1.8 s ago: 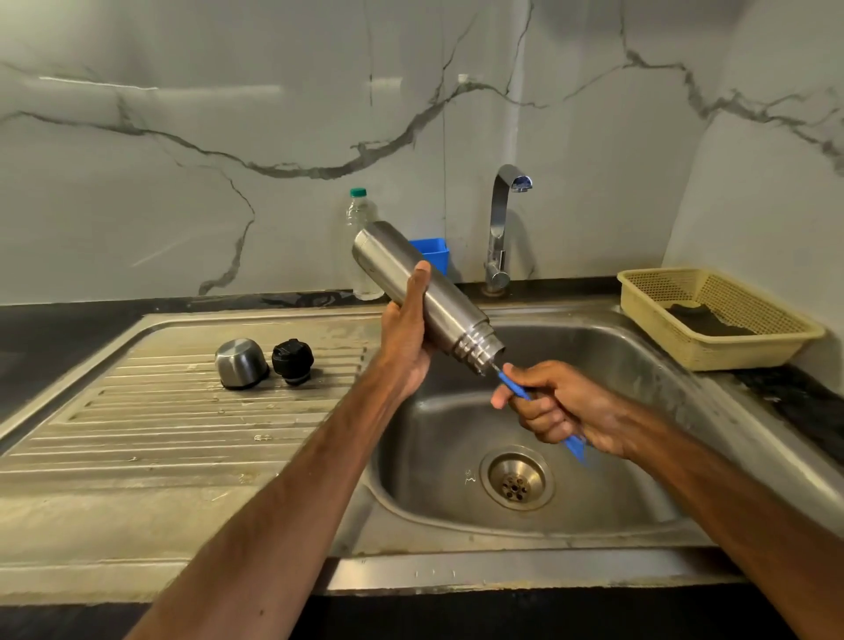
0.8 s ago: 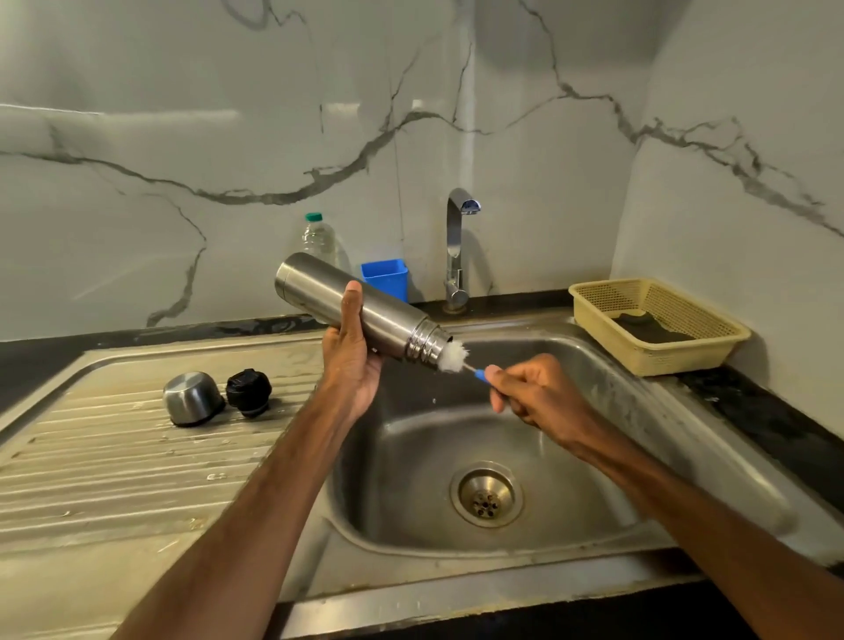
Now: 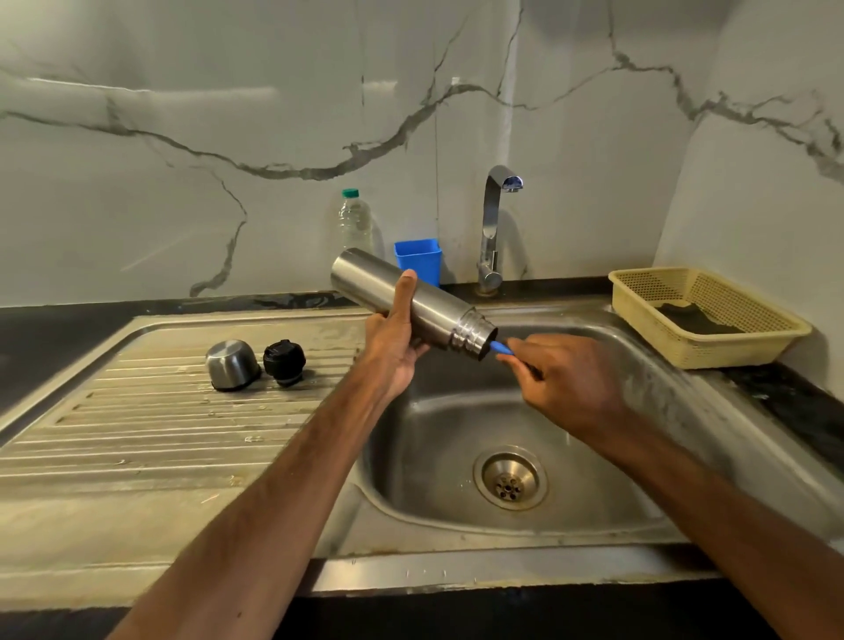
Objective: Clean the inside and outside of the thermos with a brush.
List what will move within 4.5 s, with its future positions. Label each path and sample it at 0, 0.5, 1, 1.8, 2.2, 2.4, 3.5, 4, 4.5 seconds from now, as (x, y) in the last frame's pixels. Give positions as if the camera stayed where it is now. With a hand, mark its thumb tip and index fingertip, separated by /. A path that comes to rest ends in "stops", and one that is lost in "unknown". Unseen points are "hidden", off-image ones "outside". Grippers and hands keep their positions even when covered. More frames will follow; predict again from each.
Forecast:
stainless steel thermos: (417, 303) (405, 303) (408, 309) (415, 309) (425, 305) (407, 295) (405, 303) (407, 300) (383, 298)
blue and white bottle brush: (497, 346) (506, 345) (498, 365) (512, 341) (505, 350) (518, 349) (504, 349) (498, 353) (483, 333)
left hand: (417, 281)/(411, 298) (409, 278)/(403, 297) (412, 283)/(401, 306) (419, 287)/(413, 306) (428, 283)/(420, 302) (412, 274)/(406, 290) (410, 283)/(403, 300) (410, 278)/(407, 294) (385, 276)/(384, 295)
right hand: (508, 366)/(507, 352) (527, 357)/(520, 332) (515, 369)/(503, 385) (518, 351)/(521, 331) (514, 342)/(508, 366) (537, 342)/(528, 374) (511, 368)/(520, 351) (513, 346)/(504, 374) (525, 349)/(516, 350)

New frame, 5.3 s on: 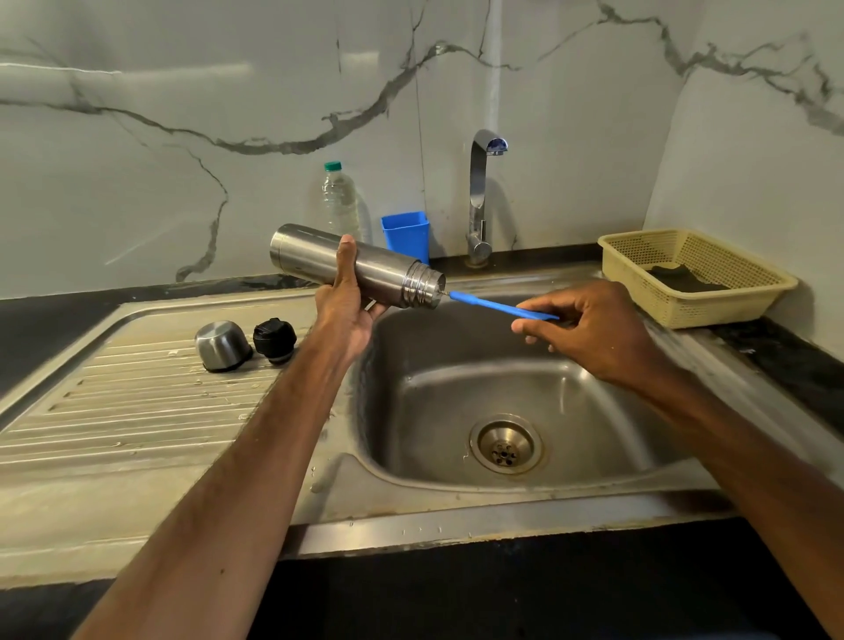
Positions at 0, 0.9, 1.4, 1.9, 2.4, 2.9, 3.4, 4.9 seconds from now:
stainless steel thermos: (360, 267) (360, 264) (362, 263) (363, 265) (348, 263) (349, 266) (350, 266) (381, 260)
left hand: (360, 244)/(365, 265) (360, 242)/(364, 262) (360, 239)/(365, 261) (363, 243)/(368, 263) (348, 240)/(354, 263) (349, 243)/(355, 265) (350, 244)/(356, 267) (375, 238)/(386, 260)
right hand: (518, 324)/(517, 306) (526, 318)/(521, 330) (538, 311)/(556, 331) (535, 310)/(529, 338) (540, 302)/(538, 331) (534, 309)/(532, 321) (534, 313)/(532, 310) (509, 324)/(524, 337)

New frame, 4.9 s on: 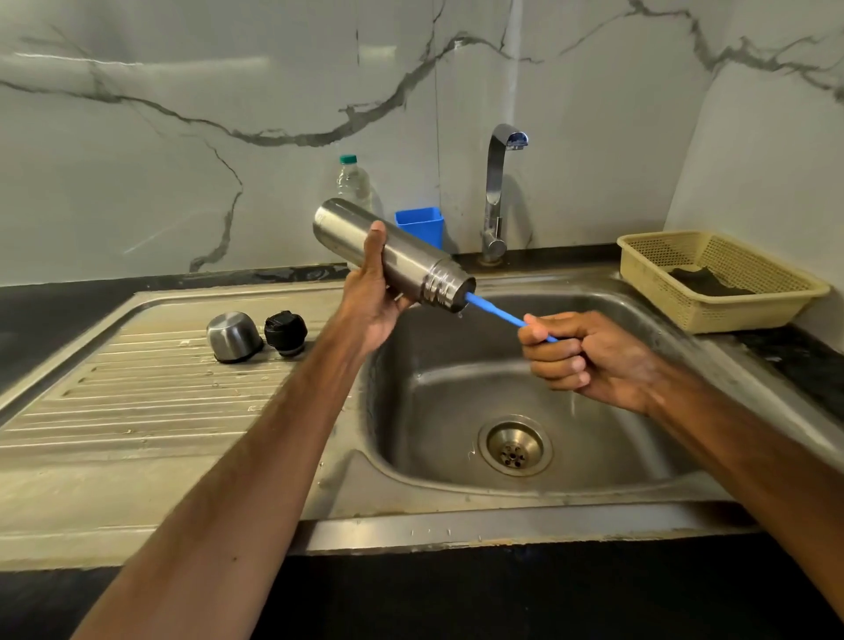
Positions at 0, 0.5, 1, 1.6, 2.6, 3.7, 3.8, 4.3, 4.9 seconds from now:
stainless steel thermos: (394, 255) (402, 263) (398, 262) (402, 264) (404, 261) (423, 264) (406, 251) (402, 265) (395, 262)
blue and white bottle brush: (473, 298) (479, 325) (485, 305) (490, 312) (499, 327) (514, 335) (519, 333) (496, 311) (510, 320)
left hand: (389, 232)/(399, 255) (403, 243)/(406, 261) (401, 240)/(396, 260) (409, 245)/(399, 261) (411, 238)/(397, 257) (438, 245)/(428, 255) (422, 235)/(409, 247) (410, 246)/(398, 266) (400, 242)/(391, 260)
right hand: (524, 323)/(540, 337) (508, 350)/(505, 379) (518, 327)/(513, 329) (518, 348)/(523, 335) (527, 365)/(541, 351) (540, 364)/(542, 361) (554, 363)/(558, 362) (524, 321)/(519, 336) (539, 330)/(537, 356)

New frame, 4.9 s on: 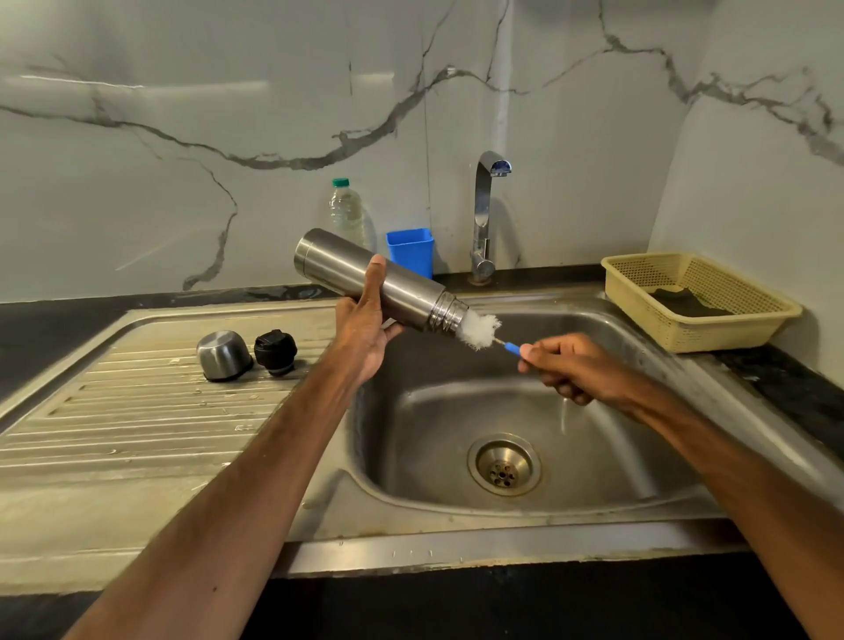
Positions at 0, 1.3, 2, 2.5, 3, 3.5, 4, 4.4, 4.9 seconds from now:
stainless steel thermos: (384, 282) (333, 270) (319, 260) (275, 261) (296, 250) (352, 273) (384, 302) (395, 307) (406, 311)
blue and white bottle brush: (496, 339) (496, 341) (498, 328) (518, 320) (523, 314) (512, 313) (512, 305) (513, 295) (505, 289)
left hand: (389, 263)/(381, 281) (332, 246)/(332, 267) (317, 239)/(311, 264) (270, 237)/(275, 265) (299, 230)/(299, 246) (353, 249)/(358, 265) (382, 268)/(386, 281) (378, 270)/(419, 293) (395, 271)/(418, 300)
right hand: (524, 349)/(523, 374) (542, 351)/(543, 379) (542, 345)/(540, 364) (563, 341)/(558, 344) (564, 333)/(560, 351) (553, 338)/(547, 324) (549, 336)/(536, 348) (547, 327)/(535, 341) (536, 322)/(517, 327)

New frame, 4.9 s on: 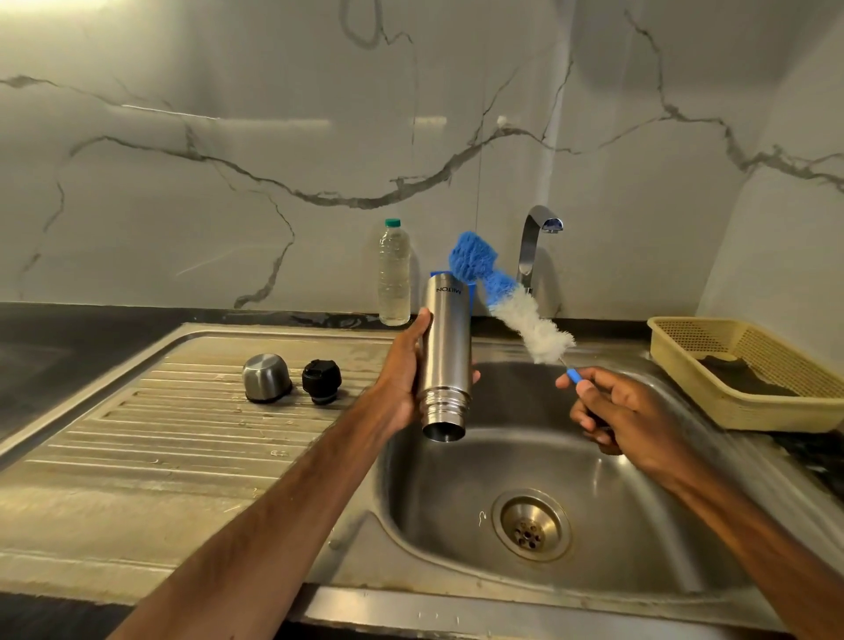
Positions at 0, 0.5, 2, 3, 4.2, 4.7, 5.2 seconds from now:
stainless steel thermos: (446, 355) (450, 351) (456, 342) (456, 351) (451, 336) (458, 356) (468, 356)
blue and white bottle brush: (549, 344) (524, 360) (504, 390) (539, 368) (530, 405) (541, 390) (552, 374)
left hand: (440, 315)/(458, 344) (430, 320)/(450, 344) (440, 327)/(456, 331) (442, 324)/(460, 332) (429, 323)/(451, 335) (447, 330)/(463, 331) (458, 325)/(472, 336)
right hand: (579, 382)/(558, 384) (556, 384)/(535, 398) (537, 400)/(555, 444) (569, 384)/(589, 426) (560, 405)/(581, 448) (571, 395)/(580, 438) (582, 381)/(577, 415)

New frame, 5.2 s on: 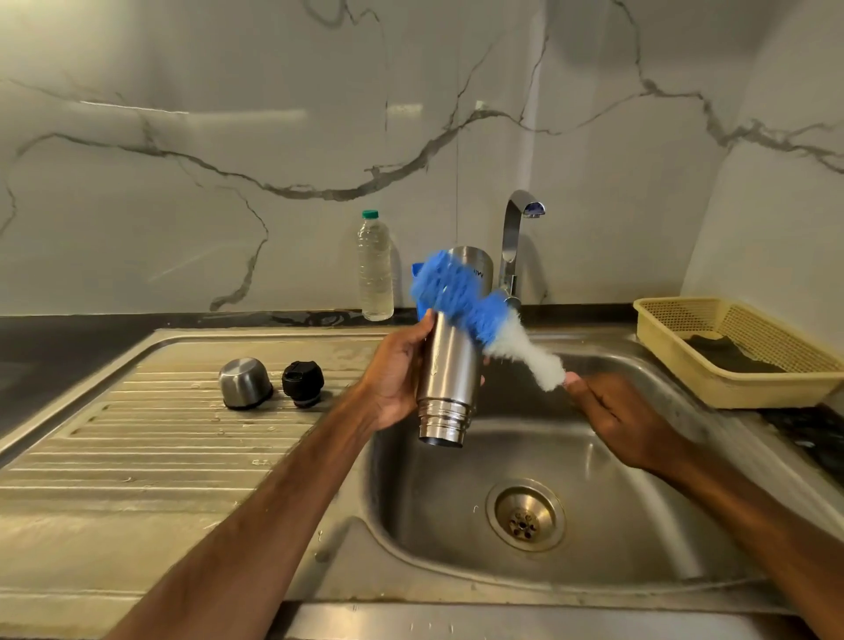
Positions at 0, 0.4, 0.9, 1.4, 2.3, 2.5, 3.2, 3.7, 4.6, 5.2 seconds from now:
stainless steel thermos: (454, 350) (458, 352) (458, 355) (473, 360) (455, 355) (438, 331) (459, 336) (458, 356) (490, 378) (500, 378)
blue and white bottle brush: (539, 363) (558, 344) (556, 341) (566, 328) (524, 349) (477, 386) (478, 374) (489, 356) (545, 318) (565, 305)
left hand: (441, 318)/(457, 329) (439, 320)/(463, 333) (444, 321)/(466, 335) (457, 329)/(478, 341) (442, 320)/(463, 344) (420, 327)/(437, 340) (440, 334)/(456, 346) (442, 331)/(463, 341) (478, 337)/(504, 358) (488, 343)/(516, 361)
right hand: (570, 369)/(567, 403) (583, 358)/(586, 403) (583, 355)/(588, 402) (594, 343)/(606, 392) (548, 368)/(561, 418) (516, 398)/(543, 444) (514, 385)/(523, 430) (520, 376)/(532, 429) (570, 341)/(578, 386) (590, 327)/(600, 375)

